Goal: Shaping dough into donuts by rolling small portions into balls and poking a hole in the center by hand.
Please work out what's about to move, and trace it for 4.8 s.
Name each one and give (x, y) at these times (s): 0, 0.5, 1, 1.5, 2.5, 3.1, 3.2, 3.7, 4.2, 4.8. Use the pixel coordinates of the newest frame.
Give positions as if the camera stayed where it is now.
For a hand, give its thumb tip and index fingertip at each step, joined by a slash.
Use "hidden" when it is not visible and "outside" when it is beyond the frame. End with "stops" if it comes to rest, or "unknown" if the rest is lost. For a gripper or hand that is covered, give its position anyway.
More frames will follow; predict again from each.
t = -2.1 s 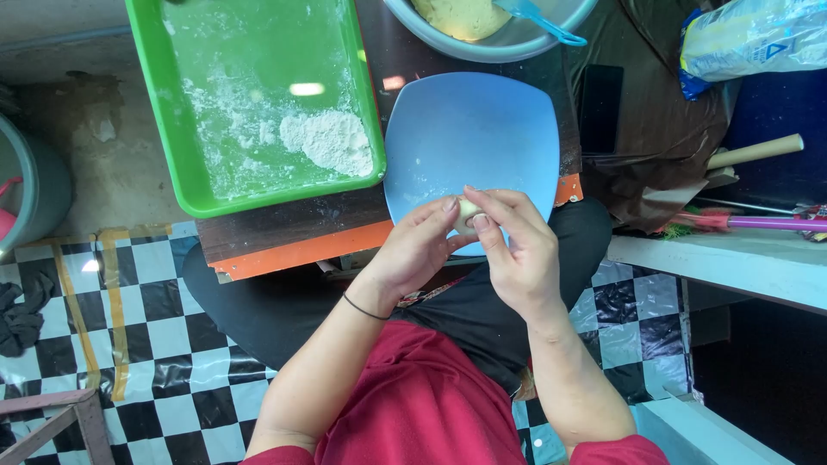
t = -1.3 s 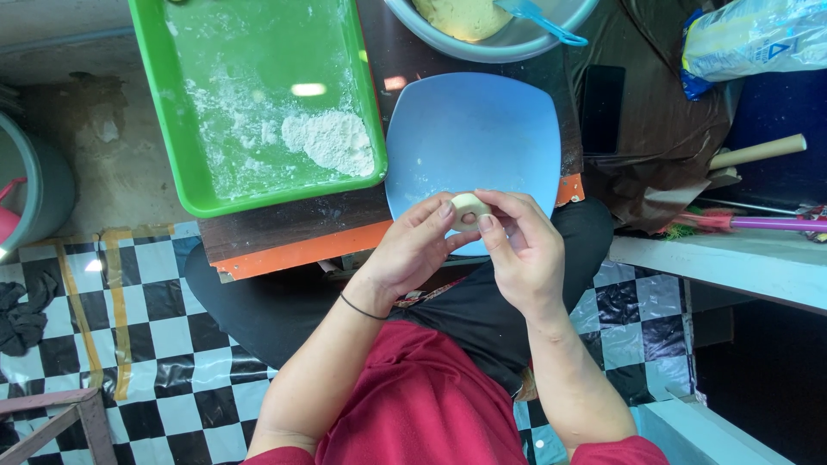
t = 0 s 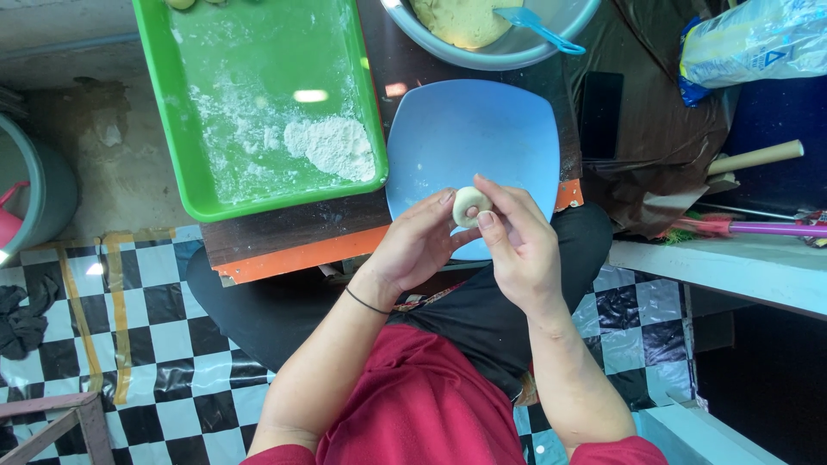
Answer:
ring-shaped dough piece: (472, 207) (470, 210) (463, 208) (463, 209) (471, 189) (451, 175) (456, 176) (446, 190) (512, 146) (477, 136)
left hand: (445, 195)/(476, 198) (445, 191)/(475, 204) (438, 196)/(470, 197) (440, 188)/(471, 190) (428, 154)/(474, 156) (444, 141)/(478, 154) (451, 145)/(479, 157) (439, 134)/(470, 150) (441, 182)/(443, 166) (393, 210)/(396, 217)
right hand: (484, 212)/(479, 179) (482, 214)/(482, 186) (475, 219)/(475, 184) (479, 216)/(471, 183) (492, 191)/(498, 157) (448, 230)/(447, 169) (466, 217)/(443, 162) (465, 212)/(451, 201) (524, 153)/(516, 144) (478, 157)/(478, 140)

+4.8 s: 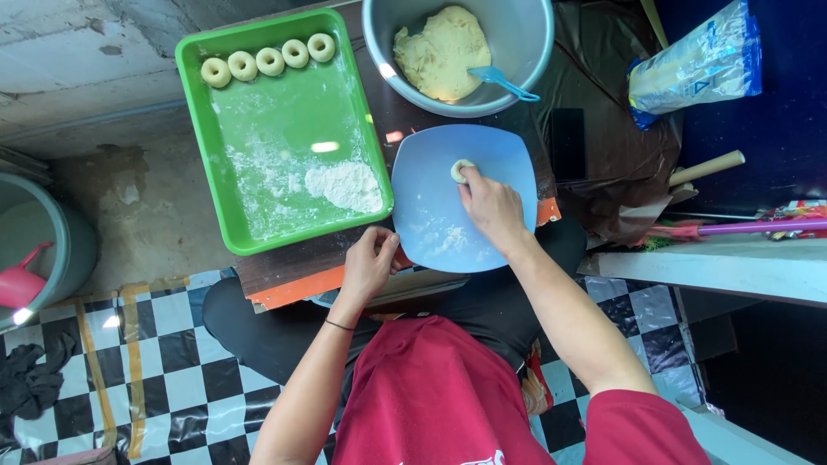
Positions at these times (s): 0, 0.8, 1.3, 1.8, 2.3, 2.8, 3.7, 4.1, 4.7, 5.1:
ring-shaped dough piece: (461, 171) (462, 179) (456, 181) (520, 151) (467, 183) (470, 183) (458, 185) (454, 217) stops
left hand: (393, 236)/(396, 242) (392, 236)/(395, 240) (393, 235)/(397, 239) (404, 235)/(400, 239) (397, 235)/(399, 237) (399, 236)/(399, 237) (397, 236)/(394, 247) (450, 220)/(451, 208) (453, 221)/(458, 190) (437, 217)/(450, 189)
right hand: (463, 188)/(463, 173) (464, 192)/(465, 181) (469, 209)/(461, 184) (525, 159)/(523, 156) (464, 196)/(469, 190) (466, 202)/(471, 187) (460, 195)/(463, 193) (460, 225)/(453, 222) (468, 214)/(464, 204) (468, 218)/(467, 199)

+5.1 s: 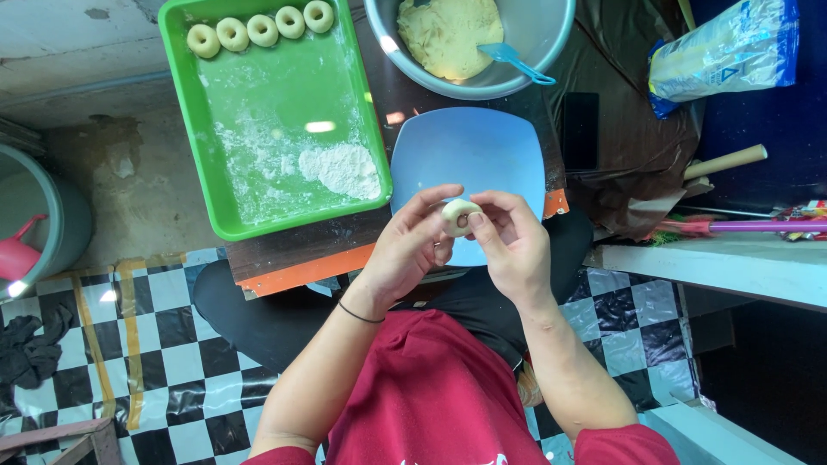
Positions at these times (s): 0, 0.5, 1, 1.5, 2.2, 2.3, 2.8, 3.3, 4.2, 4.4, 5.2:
ring-shaped dough piece: (461, 217) (462, 211) (458, 211) (464, 211) (470, 214) (468, 213) (488, 181) (477, 166) (474, 167) (564, 147) (480, 163)
left hand: (439, 216)/(454, 184) (444, 214)/(455, 180) (440, 205)/(457, 184) (439, 203)/(456, 185) (449, 212)/(460, 186) (457, 216)/(466, 188) (419, 217)/(425, 204) (394, 224)/(401, 223) stops
right hand: (473, 218)/(472, 196) (469, 222)/(470, 191) (465, 221)/(465, 187) (479, 213)/(479, 191) (481, 208)/(475, 185) (480, 210)/(472, 187) (495, 180)/(498, 157) (484, 184)/(479, 168) (474, 176)/(480, 174) (556, 159)/(560, 152) (477, 189)/(484, 174)

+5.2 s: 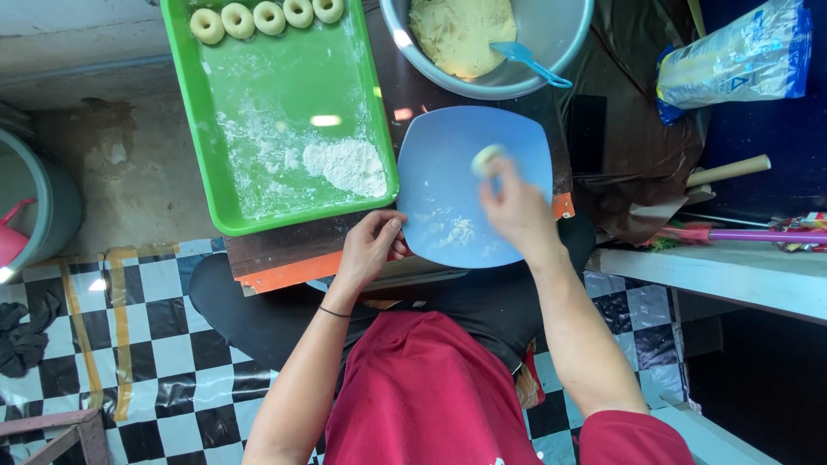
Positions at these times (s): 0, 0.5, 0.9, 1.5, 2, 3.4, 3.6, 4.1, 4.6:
ring-shaped dough piece: (487, 160) (583, 142) (474, 173) (475, 173) (481, 169) (474, 171) (469, 179) (487, 174) (490, 171)
right hand: (484, 187)/(490, 171) (585, 152)/(584, 145) (475, 184)/(479, 175) (469, 194)/(477, 176) (477, 202)/(485, 175) (468, 194)/(475, 175) (474, 183)/(473, 181) (485, 192)/(488, 181) (486, 185)/(496, 176)

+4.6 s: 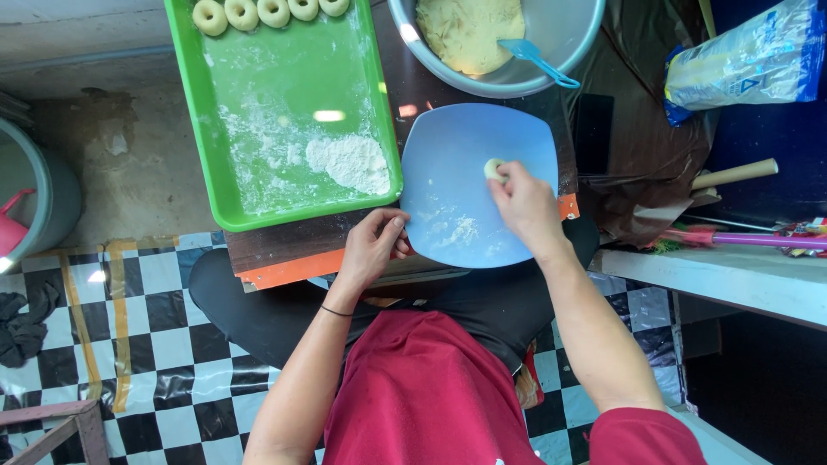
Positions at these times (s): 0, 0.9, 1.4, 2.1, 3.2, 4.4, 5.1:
ring-shaped dough piece: (495, 171) (601, 159) (494, 165) (505, 166) (487, 175) (462, 219) (460, 228)
left hand: (399, 221)/(407, 219) (400, 220)/(409, 219) (399, 221)/(407, 219) (400, 221)/(408, 219) (400, 221)/(409, 219) (451, 234)/(454, 208) (443, 233)/(463, 227)
right hand: (491, 185)/(501, 176) (597, 172)/(600, 159) (493, 170)/(495, 169) (512, 173)/(510, 169) (482, 202)/(490, 180) (483, 211)/(466, 216) (475, 224)/(464, 203)

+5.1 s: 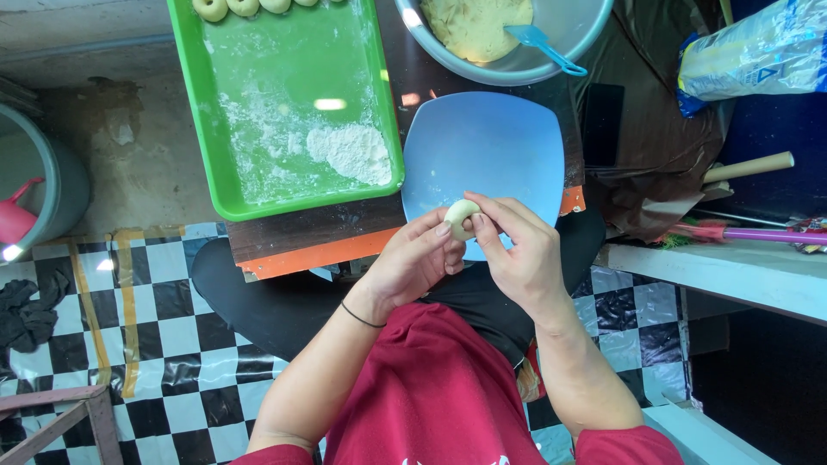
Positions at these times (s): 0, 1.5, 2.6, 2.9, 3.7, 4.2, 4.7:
left hand: (445, 224)/(467, 218) (435, 210)/(459, 223) stops

